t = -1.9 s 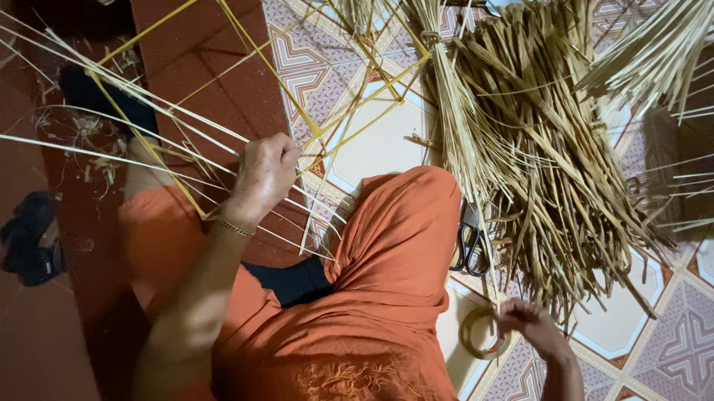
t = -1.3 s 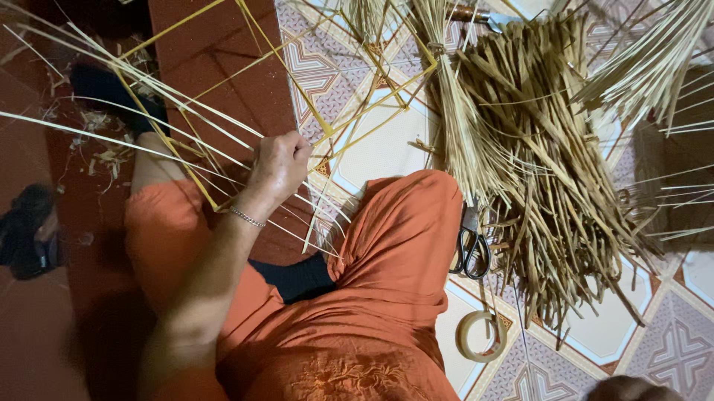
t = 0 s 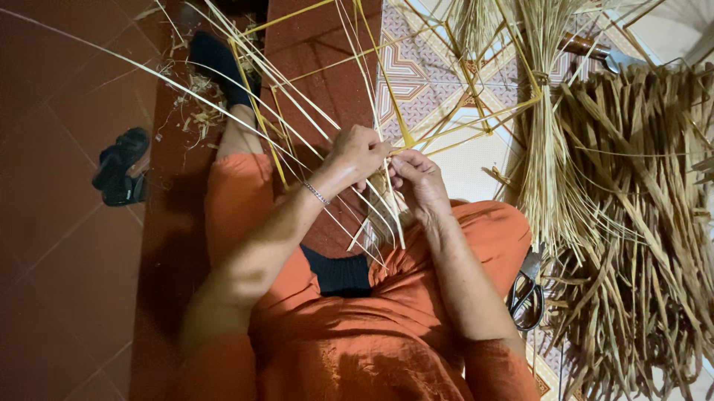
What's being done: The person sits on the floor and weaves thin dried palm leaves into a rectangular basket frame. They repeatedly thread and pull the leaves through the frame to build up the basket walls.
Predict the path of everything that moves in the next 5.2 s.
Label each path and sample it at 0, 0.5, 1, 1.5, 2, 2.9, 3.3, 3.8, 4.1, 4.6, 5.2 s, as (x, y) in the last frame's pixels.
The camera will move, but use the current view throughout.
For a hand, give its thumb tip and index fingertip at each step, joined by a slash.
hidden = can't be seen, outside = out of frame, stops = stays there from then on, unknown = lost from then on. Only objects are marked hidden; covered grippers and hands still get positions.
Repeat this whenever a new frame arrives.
yellow wire basket frame: (377, 76) (382, 79) (379, 82) (382, 73) (388, 75) (387, 72) (386, 73) (390, 86) (388, 100) (390, 109) (382, 93)
pair of thin pale strips: (371, 100) (363, 97) (334, 72) (363, 89) (343, 58) (366, 85) (360, 89) (368, 102) (367, 112) (373, 117) (369, 99)
left hand: (386, 142)/(378, 160) (375, 132)/(380, 134) (343, 77)/(343, 80) (384, 142)/(372, 147) (369, 99)/(365, 108) (384, 129)/(379, 136) (384, 145)/(380, 138) (383, 142)/(383, 133) (382, 147)/(381, 138) (388, 141)/(385, 136) (388, 144)/(389, 139)
right hand: (396, 160)/(394, 158) (393, 156)/(392, 163) (390, 160)/(389, 161) (390, 156)/(389, 161) (393, 152)/(390, 157) (393, 149)/(392, 151) (392, 149)/(392, 151) (457, 152)/(450, 151) (524, 202)/(521, 200) (379, 278)/(368, 273) (355, 235)/(354, 229)

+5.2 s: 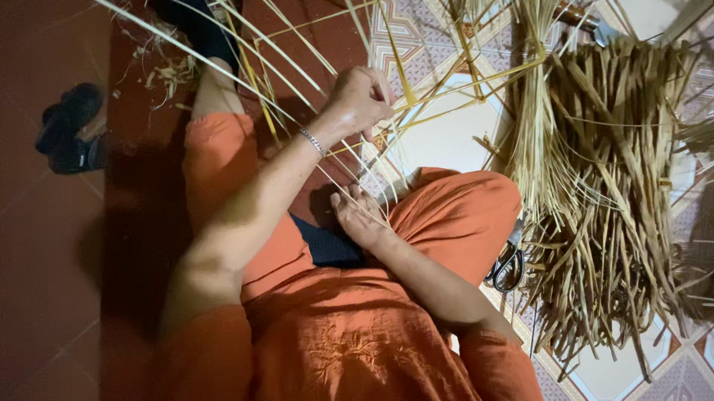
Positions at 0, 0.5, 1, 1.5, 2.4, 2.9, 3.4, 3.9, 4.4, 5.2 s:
yellow wire basket frame: (385, 50) (390, 49) (387, 68) (393, 69) (397, 47) (396, 42) stops
pair of thin pale strips: (369, 56) (372, 53) (370, 67) (375, 72) (361, 54) (353, 48) (345, 54) (353, 45) (351, 47) (348, 35)
flat brown dried leaf strip: hidden hidden (407, 269) (466, 284) (404, 182) (392, 151) (385, 132) (399, 133) (396, 131) (399, 88)
left hand: (388, 110)/(389, 104) (387, 105)/(387, 99) (383, 98)/(383, 90) (384, 99)/(383, 92) (390, 107)/(387, 100) (390, 106)/(386, 103) (389, 107)/(386, 100) (392, 106)/(391, 100) (390, 101)/(390, 97) (394, 102)/(392, 87)
right hand: (343, 208)/(342, 202) (411, 290)/(411, 291) (544, 323)/(546, 312) (380, 282)/(372, 263) (405, 187)/(404, 181) (390, 142)/(388, 151) (385, 133)/(387, 141) (404, 136)/(406, 130) (404, 137)/(405, 126) (412, 73)/(436, 72)

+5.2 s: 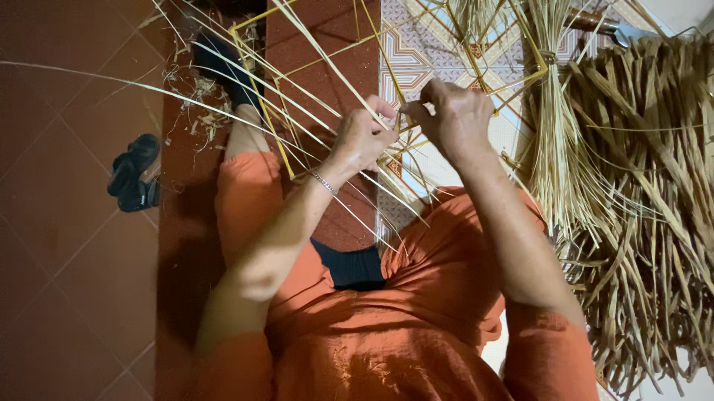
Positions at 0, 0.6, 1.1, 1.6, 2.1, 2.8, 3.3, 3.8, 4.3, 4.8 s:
pair of thin pale strips: (344, 80) (351, 66) (378, 65) (378, 67) (370, 74) (383, 76) (385, 107) (384, 96) (373, 70) (392, 120)
flat brown dried leaf strip: (402, 117) (381, 112) (412, 136) (404, 149) (408, 152) (411, 132) (438, 69) (417, 124) (427, 150) (436, 112)
left hand: (394, 133)/(390, 119) (400, 137)/(390, 124) (396, 141)/(400, 128) (395, 144)/(395, 131) (399, 142)/(398, 135) (398, 151)/(398, 120) (404, 142)/(396, 132) (395, 144)/(397, 130) (397, 144)/(393, 124) (398, 148)/(400, 129)
right hand: (406, 105)/(428, 100) (368, 72)/(366, 62) (415, 137)/(414, 135) (401, 157)/(397, 139) (413, 150)/(416, 152) (425, 124)/(441, 130) (394, 63)/(407, 65) (427, 123)/(433, 122) (428, 156)/(429, 151) (442, 102)/(460, 104)

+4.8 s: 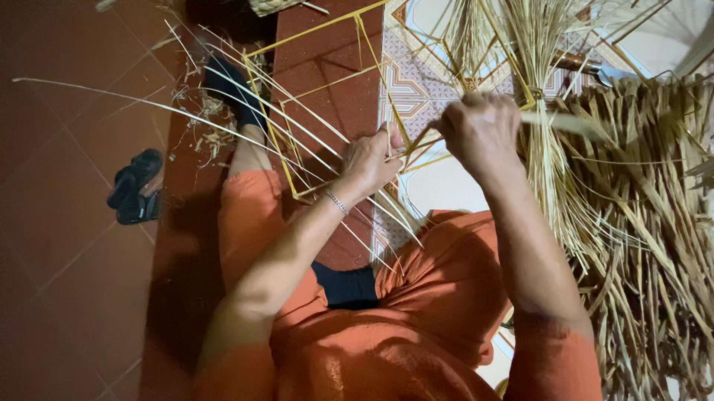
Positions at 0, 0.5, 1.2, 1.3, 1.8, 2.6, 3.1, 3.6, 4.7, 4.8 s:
yellow wire basket frame: (388, 95) (390, 92) (383, 89) (383, 89) (378, 90) (353, 83) (366, 77) (364, 83) (369, 87) (369, 85)
pair of thin pale strips: (388, 134) (491, 172) (385, 137) (363, 84) (331, 84) stops
flat brown dried leaf strip: (430, 128) (394, 124) (404, 158) (404, 160) (405, 161) (375, 156) (382, 143) (393, 135) (409, 147) (404, 133)
left hand: (393, 161)/(395, 143) (391, 161)/(401, 154) (398, 152)/(394, 156) (393, 143)/(387, 145) (344, 175)/(343, 172) (286, 170)/(282, 168) (322, 162)/(317, 160) (374, 153)/(388, 149) stops
right hand: (435, 119)/(452, 121) (395, 89)/(384, 82) (400, 166)/(405, 158) (405, 165)/(408, 161) (409, 162)/(420, 157) (399, 152)/(409, 153) (398, 129)/(413, 131) (408, 124)/(422, 109) (423, 147)/(437, 149) (418, 122)/(432, 123)

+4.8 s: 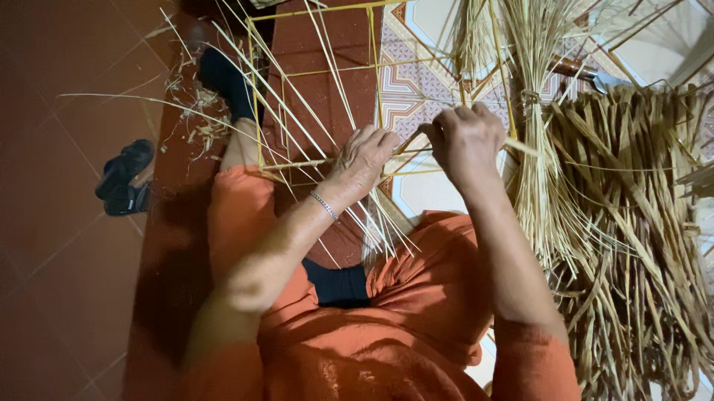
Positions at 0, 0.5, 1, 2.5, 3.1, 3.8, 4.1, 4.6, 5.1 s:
flat brown dried leaf strip: (415, 136) (479, 109) (419, 167) (447, 182) stops
thin pale palm strips: hidden hidden hidden (557, 212) (485, 245) (413, 253) (367, 262) (378, 177) (418, 232)
left hand: (384, 154)/(394, 144) (383, 151)/(395, 148) (393, 155)/(392, 147) (393, 152)/(389, 153) (391, 151)/(387, 151) (421, 251)/(421, 253) (383, 236)/(391, 231) (372, 196)/(373, 190) (434, 207)/(443, 191)
right hand: (425, 124)/(439, 126) (425, 124)/(432, 124) (402, 172)/(422, 150) (555, 221)/(556, 219) (469, 303)/(466, 297) (406, 294)/(409, 283) (528, 194)/(530, 193) (524, 195)/(524, 195) (464, 286)/(467, 280)

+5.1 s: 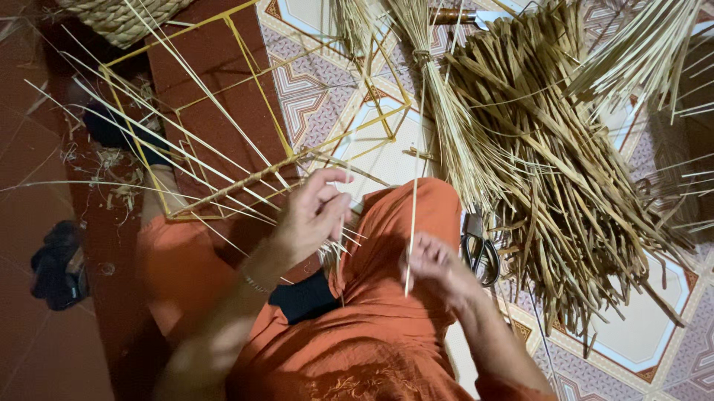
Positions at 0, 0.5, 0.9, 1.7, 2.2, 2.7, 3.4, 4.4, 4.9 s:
yellow wire basket frame: (255, 100) (255, 100) (255, 100) (255, 100) (255, 100) (255, 100) (255, 100) (261, 106) (262, 116)
flat brown dried leaf strip: (357, 170) (357, 170) (357, 170) (357, 170) (357, 170) (357, 170) (300, 183) (297, 184) (294, 164)
thin pale palm strips: (340, 228) (389, 225) (376, 232) (388, 236) (384, 230) (38, 209) (232, 77) (270, 109) (278, 121)
left hand: (346, 200)/(350, 182) (410, 186)/(399, 202) (395, 199)/(390, 208) (407, 222)/(388, 234) (344, 295)/(347, 295) (46, 200)/(75, 193) (246, 83)/(256, 83) (283, 123)/(281, 127) (285, 131)/(284, 134)
right hand: (408, 261)/(410, 254) (375, 292)/(379, 285) (390, 232)/(377, 222) (457, 171)/(469, 161) (457, 156)/(467, 145) (453, 120)/(488, 98) (319, 167)/(320, 168) (317, 171)/(319, 173) (325, 164)/(333, 165)

